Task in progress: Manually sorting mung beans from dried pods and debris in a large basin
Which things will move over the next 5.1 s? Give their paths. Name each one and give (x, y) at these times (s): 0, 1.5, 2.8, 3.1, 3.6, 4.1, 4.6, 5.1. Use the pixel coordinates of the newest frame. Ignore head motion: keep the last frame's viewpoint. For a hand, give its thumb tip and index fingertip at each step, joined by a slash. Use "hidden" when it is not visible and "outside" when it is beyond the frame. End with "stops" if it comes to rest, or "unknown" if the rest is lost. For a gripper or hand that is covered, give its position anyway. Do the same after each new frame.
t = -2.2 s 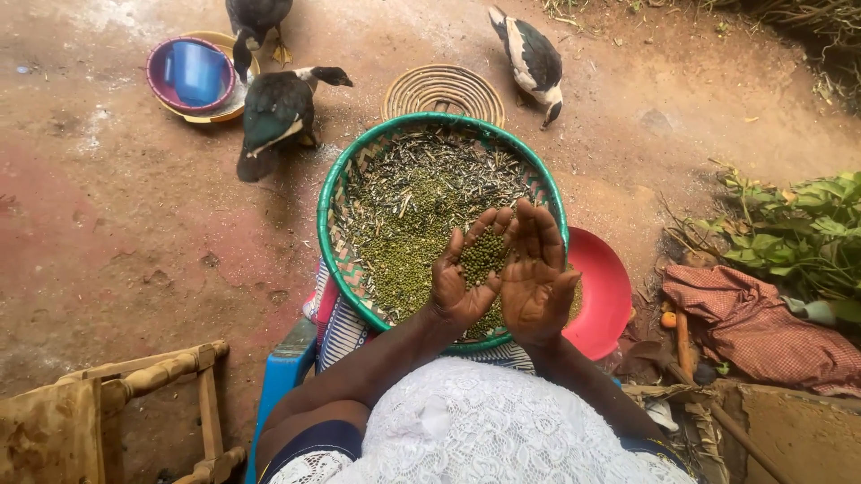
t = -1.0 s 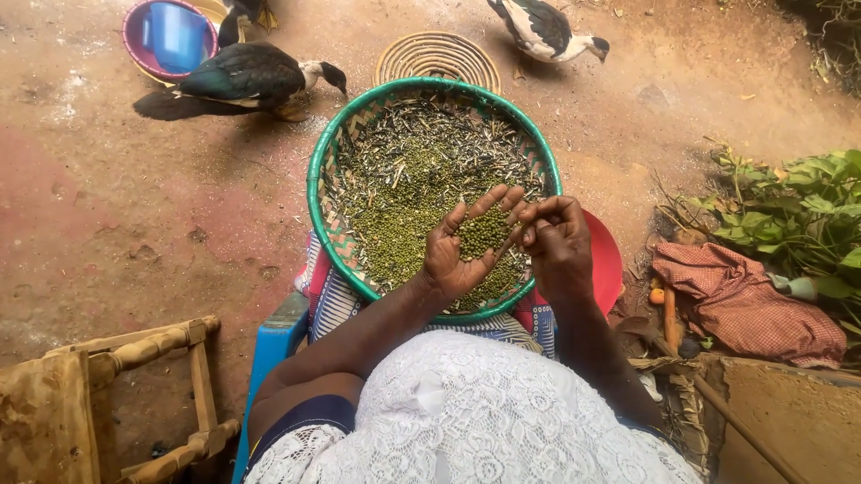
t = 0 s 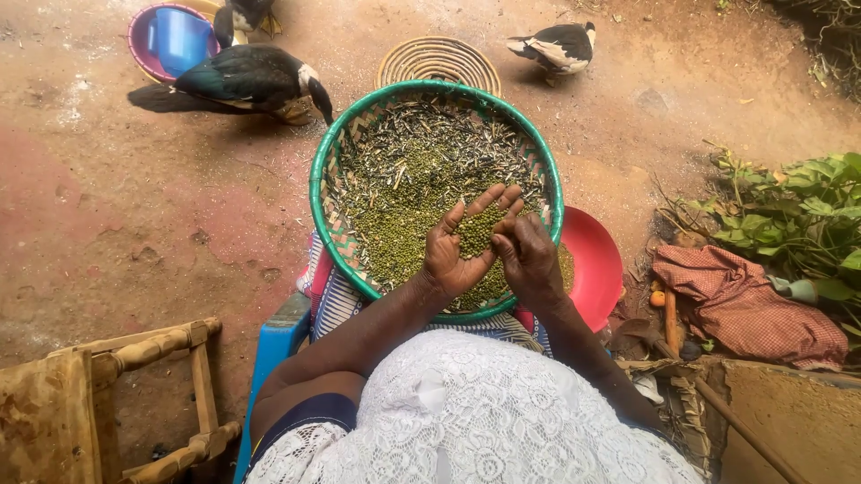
right hand: (496, 232)/(494, 230) (466, 253)/(462, 248) (487, 256)/(479, 250) (482, 253)/(480, 232) (488, 258)/(483, 229) (494, 248)/(491, 216) (505, 245)/(497, 222) (505, 229)/(500, 205)

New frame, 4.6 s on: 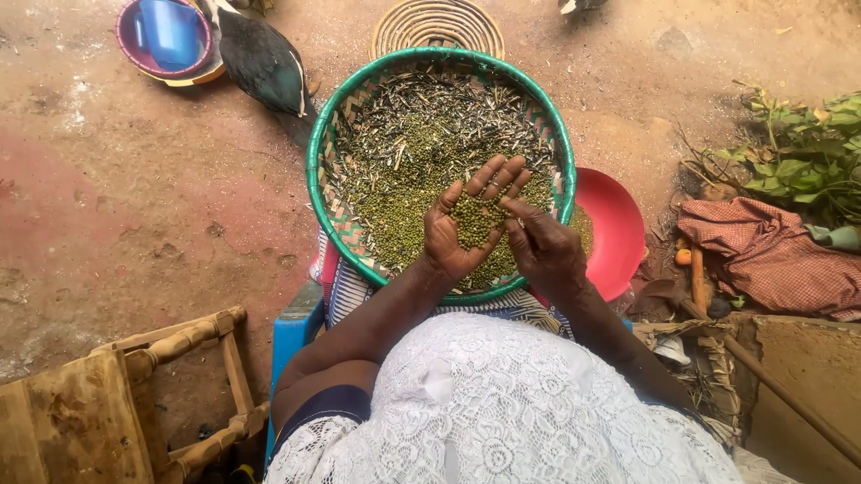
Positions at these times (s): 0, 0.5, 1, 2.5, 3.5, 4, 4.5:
handful of green mung beans: (476, 218) (479, 220) (481, 221) (494, 227) (656, 223) hidden hidden
left hand: (456, 184)/(500, 153) (460, 192)/(507, 168) (460, 188)/(509, 165) (473, 195)/(503, 163) (443, 174)/(464, 158) (433, 173)/(457, 162) (417, 163)/(442, 159)
right hand: (512, 225)/(502, 201) (512, 208)/(504, 183) (512, 207)/(508, 177) (519, 196)/(498, 183) (685, 213)/(669, 197) (664, 203)/(668, 192) (468, 232)/(465, 229)

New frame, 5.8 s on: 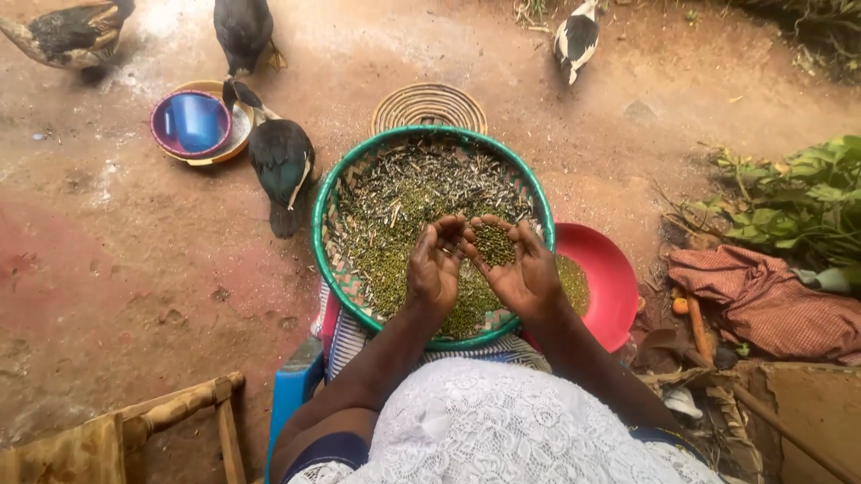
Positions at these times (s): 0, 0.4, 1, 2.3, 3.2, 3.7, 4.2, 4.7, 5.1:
handful of green mung beans: (494, 245) (487, 236) (450, 247) (473, 246) (459, 249) stops
left hand: (428, 228)/(451, 220) (436, 231)/(465, 212) (427, 229)/(451, 204) (427, 232)/(463, 207) (433, 229)/(468, 202) (434, 231)/(473, 207) (429, 229)/(467, 203) (429, 230)/(468, 203) (433, 232)/(474, 207)
right hand: (521, 223)/(487, 217) (557, 227)/(501, 193) (515, 230)/(491, 213) (544, 243)/(498, 198) (449, 281)/(446, 274) (447, 287)/(447, 285) (477, 269)/(475, 268) (458, 280)/(447, 261) (462, 271)/(451, 252)

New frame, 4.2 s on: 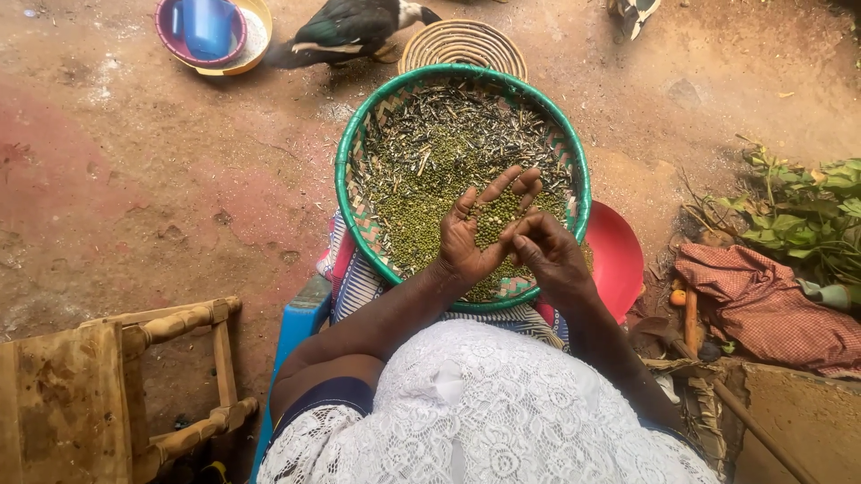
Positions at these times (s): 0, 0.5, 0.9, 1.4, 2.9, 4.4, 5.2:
handful of green mung beans: (495, 216) (496, 215) (496, 219) (496, 230) (494, 239) (504, 233) (496, 228)
left hand: (471, 187)/(516, 164) (471, 189)/(517, 165) (475, 191)/(523, 171) (481, 193)/(529, 175) (493, 196)/(536, 183) (482, 190)/(533, 175) (478, 190)/(524, 170)
right hand: (516, 238)/(514, 236) (497, 247)/(488, 225) (504, 239)/(495, 217) (516, 224)/(510, 211) (506, 229)/(508, 223) (544, 237)/(546, 233) (551, 227)/(540, 220)

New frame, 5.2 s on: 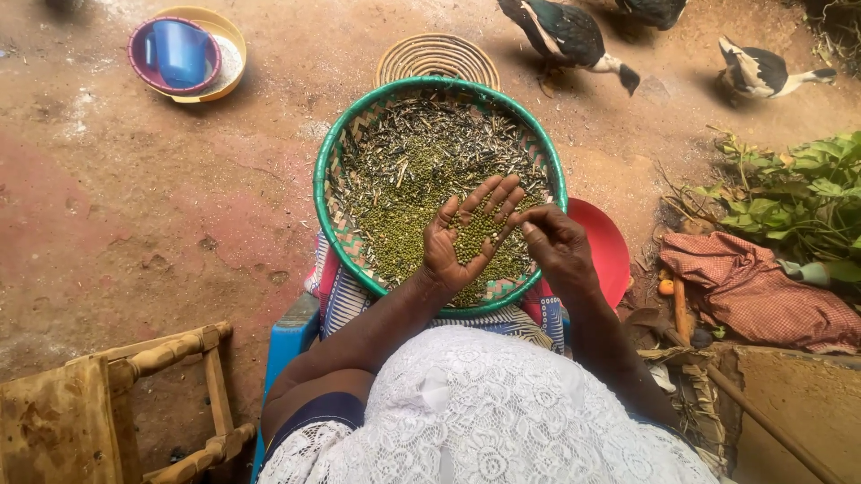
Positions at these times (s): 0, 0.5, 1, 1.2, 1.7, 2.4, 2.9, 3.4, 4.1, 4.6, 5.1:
right hand: (527, 228)/(517, 221) (508, 235)/(501, 227) (527, 221)/(522, 223) (536, 219)/(528, 211) (511, 221)/(510, 218) (509, 226)/(508, 217) (519, 233)/(515, 225) (503, 237)/(504, 234) (641, 165)/(689, 137) (567, 319)/(578, 322) (536, 327)/(545, 316)

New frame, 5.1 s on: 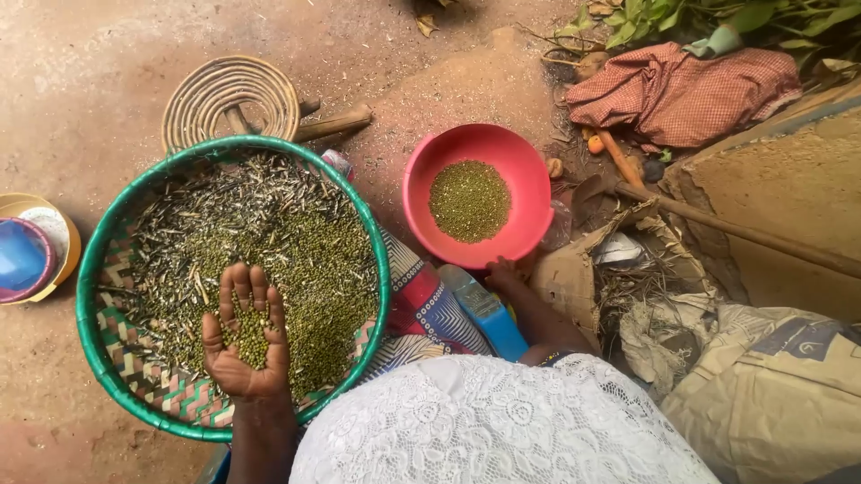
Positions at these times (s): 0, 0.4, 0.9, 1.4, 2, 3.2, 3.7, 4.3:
red plastic bowl: (478, 195) (482, 184) (477, 189) (431, 250) stops
handful of green mung beans: (249, 335) (257, 317) (250, 321) (244, 347) (243, 365) (284, 330) (288, 327) (241, 355)
left hand: (205, 314)/(224, 269) (217, 299)/(237, 257) (207, 302)/(228, 261) (193, 336)/(218, 286) (168, 394)/(186, 327) (252, 340)/(249, 336) (249, 336)/(249, 340) (225, 335)/(240, 299)
right hand: (480, 280)/(485, 262) (476, 283)/(457, 259) (473, 278)/(473, 271) (468, 173)/(468, 157) (272, 303)/(235, 303) (291, 285)/(238, 301) (294, 285)/(248, 298) (279, 318)/(213, 298)

